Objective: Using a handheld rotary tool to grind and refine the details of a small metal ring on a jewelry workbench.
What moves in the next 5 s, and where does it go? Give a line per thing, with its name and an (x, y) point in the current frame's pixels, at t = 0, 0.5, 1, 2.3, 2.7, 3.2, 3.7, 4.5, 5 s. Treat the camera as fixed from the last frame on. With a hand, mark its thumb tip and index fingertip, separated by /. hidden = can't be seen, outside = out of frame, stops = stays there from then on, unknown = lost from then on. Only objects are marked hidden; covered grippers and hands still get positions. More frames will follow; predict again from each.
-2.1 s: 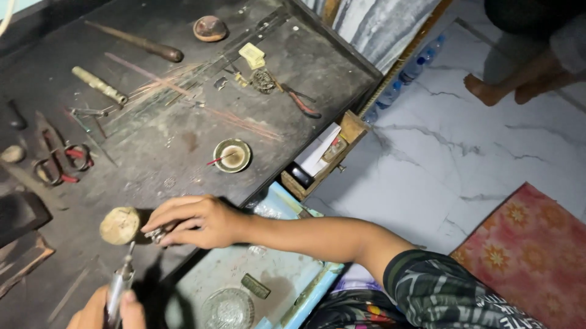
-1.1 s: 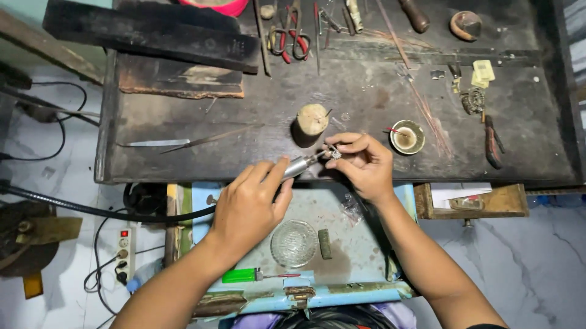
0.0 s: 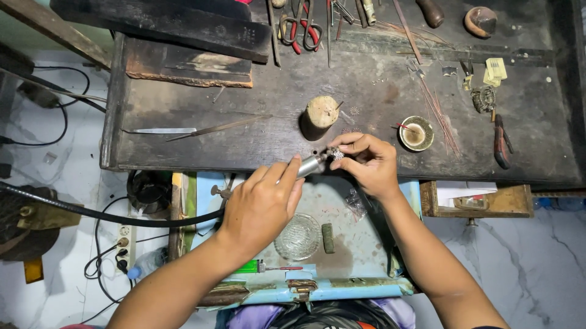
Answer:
right hand: (326, 161)/(339, 153) (333, 153)/(338, 138) (329, 157)/(333, 141) (329, 158)/(330, 142) (332, 157)/(333, 139) (331, 161)/(332, 141) (329, 162)/(329, 142) (334, 155)/(336, 133) (334, 156)/(334, 137)

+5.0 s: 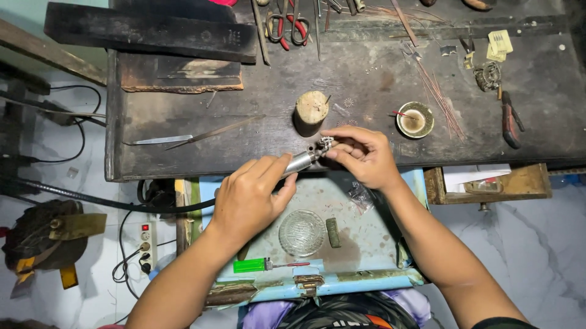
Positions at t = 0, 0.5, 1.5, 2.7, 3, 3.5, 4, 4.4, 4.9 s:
right hand: (328, 151)/(327, 132) (331, 149)/(326, 136) (326, 152)/(322, 139) (325, 154)/(320, 141) (324, 153)/(318, 140) (325, 152)/(320, 142) (327, 153)/(322, 142) (324, 152)/(320, 139) (327, 149)/(322, 135)

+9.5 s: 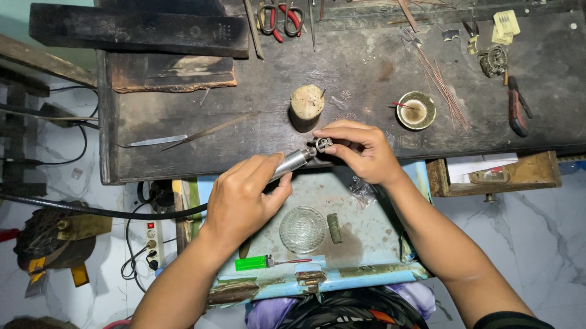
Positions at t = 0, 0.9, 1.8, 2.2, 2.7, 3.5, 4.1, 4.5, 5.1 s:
right hand: (323, 147)/(316, 134) (322, 147)/(318, 133) (330, 139)/(336, 131) (326, 142)/(335, 136) (327, 141)/(334, 136) (326, 142)/(333, 137) (328, 142)/(333, 135) (328, 143)/(333, 135) (331, 139)/(336, 130)

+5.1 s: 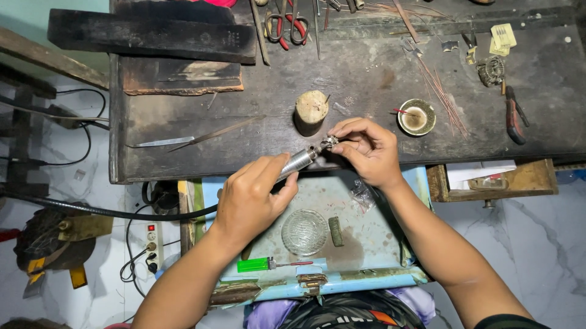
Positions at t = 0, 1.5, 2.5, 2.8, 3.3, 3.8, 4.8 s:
right hand: (334, 143)/(339, 134) (329, 146)/(330, 138) stops

